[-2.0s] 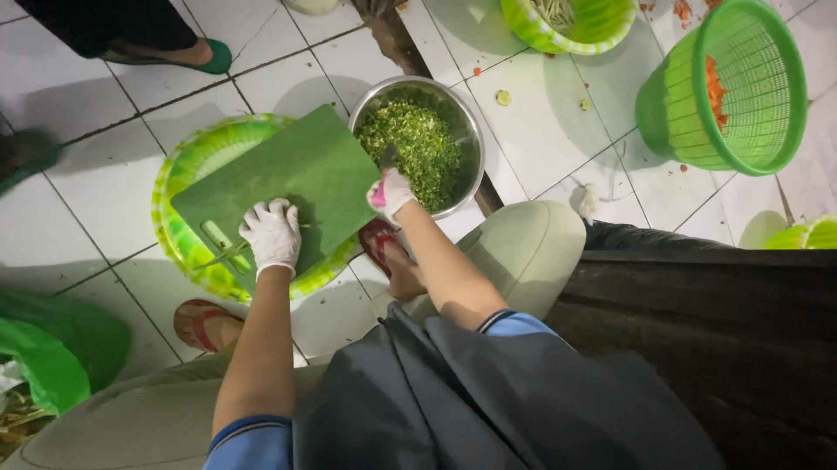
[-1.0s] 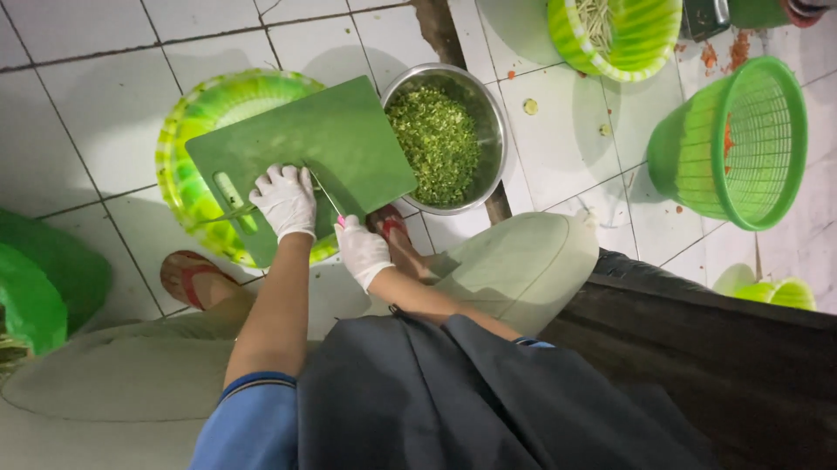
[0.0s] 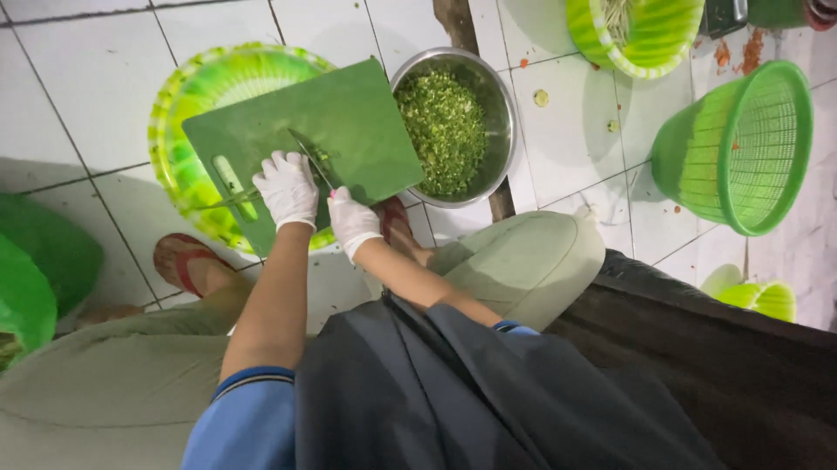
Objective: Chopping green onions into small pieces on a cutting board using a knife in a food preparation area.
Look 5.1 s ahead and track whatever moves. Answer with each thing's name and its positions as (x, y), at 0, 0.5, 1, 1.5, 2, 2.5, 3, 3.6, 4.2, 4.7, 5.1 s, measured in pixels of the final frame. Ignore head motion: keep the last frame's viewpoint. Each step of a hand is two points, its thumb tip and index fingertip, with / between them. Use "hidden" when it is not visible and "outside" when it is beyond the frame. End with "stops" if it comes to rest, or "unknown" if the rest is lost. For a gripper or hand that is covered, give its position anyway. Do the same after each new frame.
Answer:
knife with pink handle: (318, 168) (318, 174) (369, 163) (341, 175) (324, 168) (333, 181) (329, 166) (339, 178) (352, 166) (332, 177) (328, 178)
bunch of green onion stalks: (277, 185) (275, 187) (275, 190) (283, 183) (281, 182) (284, 188) (283, 186) (286, 182) (284, 168) (288, 171) (279, 177)
left hand: (303, 160)/(296, 164) (303, 159)/(295, 164) (303, 159)/(294, 165) (305, 152)/(295, 149) (303, 158)/(300, 159) (307, 155)/(295, 159) (303, 156)/(295, 161) (304, 153)/(294, 158) (280, 153)/(274, 156) (281, 184)/(275, 160) (294, 204)/(299, 203)
right hand: (330, 202)/(340, 203) (327, 209)/(339, 208) (367, 193)/(382, 192) (344, 209)/(363, 203) (336, 196)/(347, 204) (341, 215)/(354, 213) (333, 199)/(347, 195) (349, 210)/(365, 198) (350, 199)/(369, 193) (331, 216)/(350, 209) (342, 211)/(355, 199)

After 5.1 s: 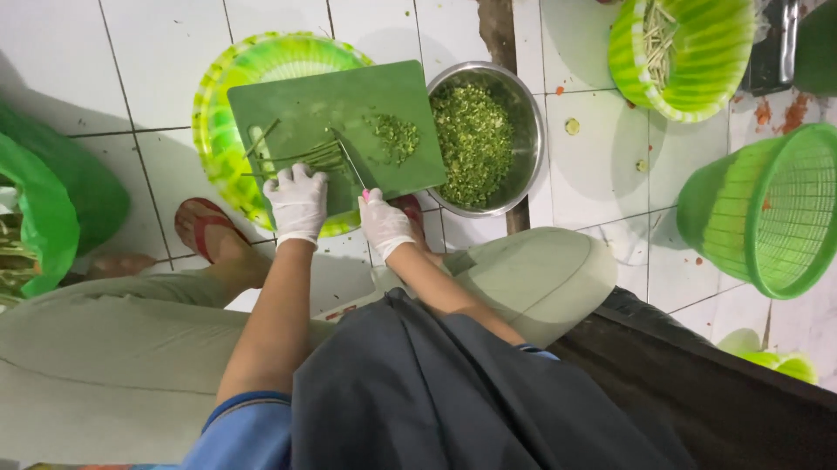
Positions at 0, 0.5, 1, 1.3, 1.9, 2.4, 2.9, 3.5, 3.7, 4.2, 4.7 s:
knife with pink handle: (353, 168) (368, 162) (360, 167) (351, 175) (358, 165) (334, 158) (355, 172) (350, 179) (344, 172) (349, 172) (356, 166)
left hand: (317, 188)/(322, 188) (272, 137)/(258, 124) (323, 146)/(323, 148) (329, 147)/(324, 150) (321, 149)/(319, 152) stops
right hand: (361, 202)/(376, 193) (368, 197)/(384, 196) (362, 202)/(378, 201) (355, 209)/(370, 208) (361, 204)/(376, 193) (342, 192)/(351, 196) (358, 206)/(374, 205) (353, 207)/(368, 209) (352, 199)/(362, 202) (347, 203)/(363, 204) (358, 200)/(373, 190)

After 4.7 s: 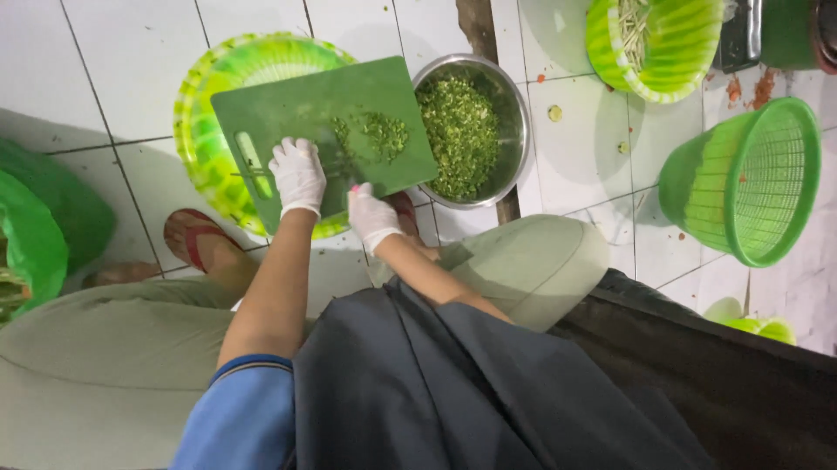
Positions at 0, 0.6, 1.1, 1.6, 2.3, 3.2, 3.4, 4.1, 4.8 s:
bunch of green onion stalks: (296, 168) (317, 172) (319, 169) (318, 166) (327, 160) stops
left hand: (312, 152)/(307, 156) (316, 194)/(301, 152) (323, 178)/(313, 150) (321, 166)/(322, 161) (328, 164)/(323, 157) (321, 162)/(319, 161) (323, 163)/(319, 160) (318, 165)/(318, 165) (328, 165)/(324, 166)
right hand: (351, 200)/(365, 189) (365, 205)/(381, 198) (349, 201)/(364, 198) (355, 206)/(368, 208) (356, 191)/(371, 190) (360, 201)/(367, 203) (354, 197)/(362, 196) (348, 199)/(356, 196) (361, 210)/(371, 208)

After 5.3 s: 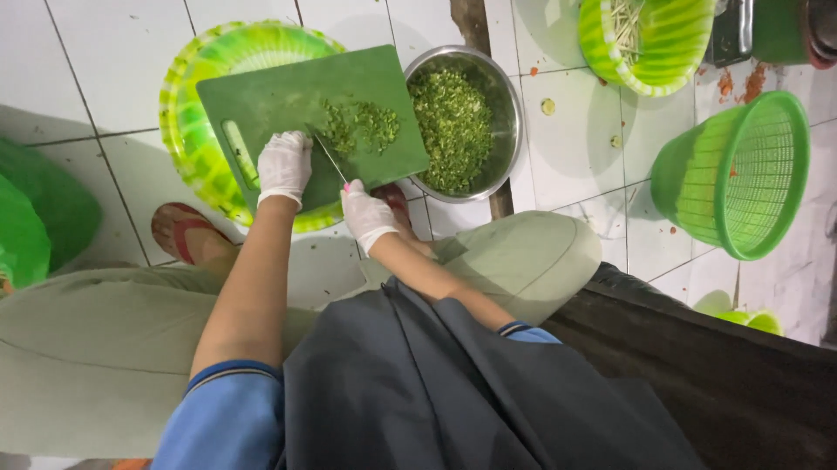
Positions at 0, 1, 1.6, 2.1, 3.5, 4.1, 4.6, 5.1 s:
knife with pink handle: (333, 162) (328, 147) (330, 150) (331, 147) (343, 140) (358, 138) (337, 152) (333, 165)
left hand: (305, 145)/(303, 148) (300, 151)/(305, 151) (300, 145)/(300, 145) (302, 149)/(296, 148) (305, 154)/(307, 143) (305, 111)/(303, 111) (300, 149)/(290, 138) (294, 148)/(296, 143)
right hand: (342, 191)/(352, 194) (337, 185)/(351, 177) (342, 197)/(357, 174) (343, 183)/(356, 177) (345, 172)/(363, 172) (360, 172)/(378, 173) (347, 186)/(366, 178) (344, 195)/(359, 195)

